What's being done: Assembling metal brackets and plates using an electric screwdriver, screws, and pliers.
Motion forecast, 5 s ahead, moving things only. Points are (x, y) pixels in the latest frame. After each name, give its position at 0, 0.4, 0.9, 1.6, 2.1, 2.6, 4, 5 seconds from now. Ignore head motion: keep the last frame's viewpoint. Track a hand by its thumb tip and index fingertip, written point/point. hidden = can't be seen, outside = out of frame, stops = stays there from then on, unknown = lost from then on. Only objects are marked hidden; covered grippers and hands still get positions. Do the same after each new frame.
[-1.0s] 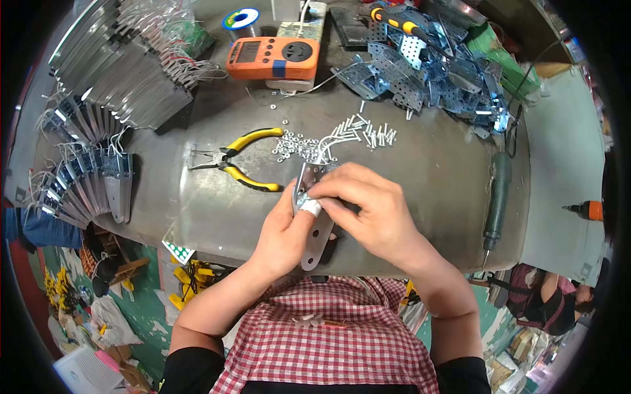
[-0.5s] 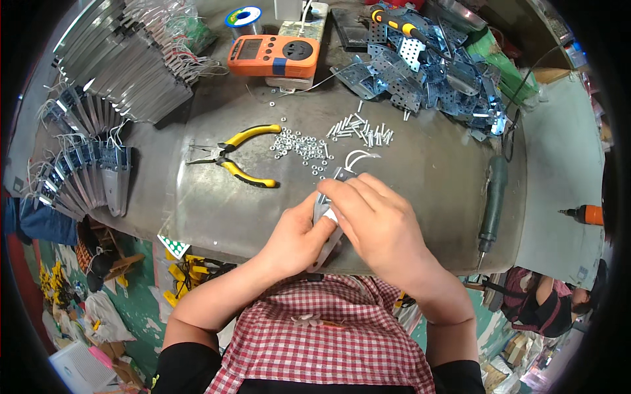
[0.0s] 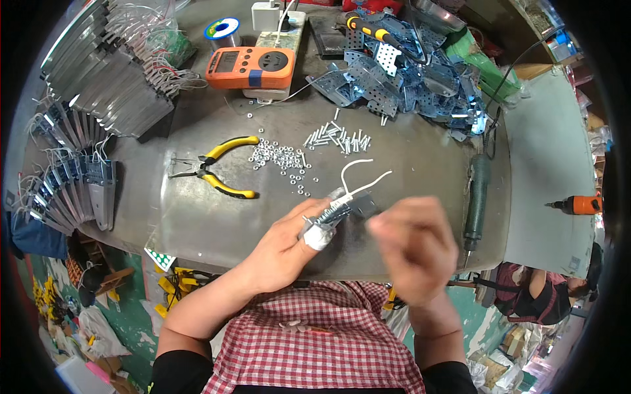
tapered metal plate with white wires: (323, 219) (340, 257) (339, 257) (278, 222) (294, 234) (311, 231) (388, 223) (344, 231)
perforated metal bracket: (353, 206) (350, 235) (353, 233) (283, 178) (294, 190) (311, 192) (354, 218) (338, 203)
left hand: (330, 244)/(336, 207) (332, 264)/(334, 209) (332, 262)/(342, 210) (259, 186)/(295, 191) (280, 204)/(306, 204) (300, 213)/(314, 209) (336, 221)/(347, 199) (337, 233)/(332, 232)
right hand: (369, 236)/(368, 217) (376, 246)/(371, 230) (366, 244)/(363, 233) (331, 228)/(325, 212) (341, 205)/(341, 197) (339, 217)/(344, 200) (394, 233)/(396, 196) (458, 210)/(478, 189)

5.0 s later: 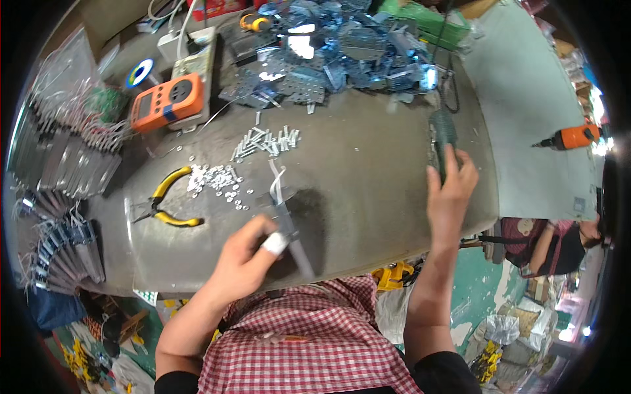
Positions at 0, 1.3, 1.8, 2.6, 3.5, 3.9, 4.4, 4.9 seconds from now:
tapered metal plate with white wires: (291, 236) (282, 249) (281, 250) (281, 249) (285, 245) (286, 255) (280, 269) (279, 269)
perforated metal bracket: (277, 209) (274, 222) (273, 222) (272, 222) (278, 217) (277, 231) (272, 242) (271, 240)
dark green electric screwdriver: (445, 153) (381, 218) (380, 216) (389, 217) (391, 216) (389, 217) (390, 226) (388, 229)
left hand: (282, 240)/(280, 240) (257, 241)/(250, 232) (253, 244)/(243, 232) (268, 264)/(264, 246) (282, 266)/(274, 244) (289, 271)/(275, 249) (281, 291)/(261, 249) (281, 287)/(267, 246)
right hand: (427, 179)/(444, 151) (430, 202)/(412, 178) (429, 199)/(409, 175) (431, 202)/(413, 180) (430, 202)/(419, 178) (434, 202)/(417, 176) (429, 214)/(414, 186) (424, 214)/(411, 191)

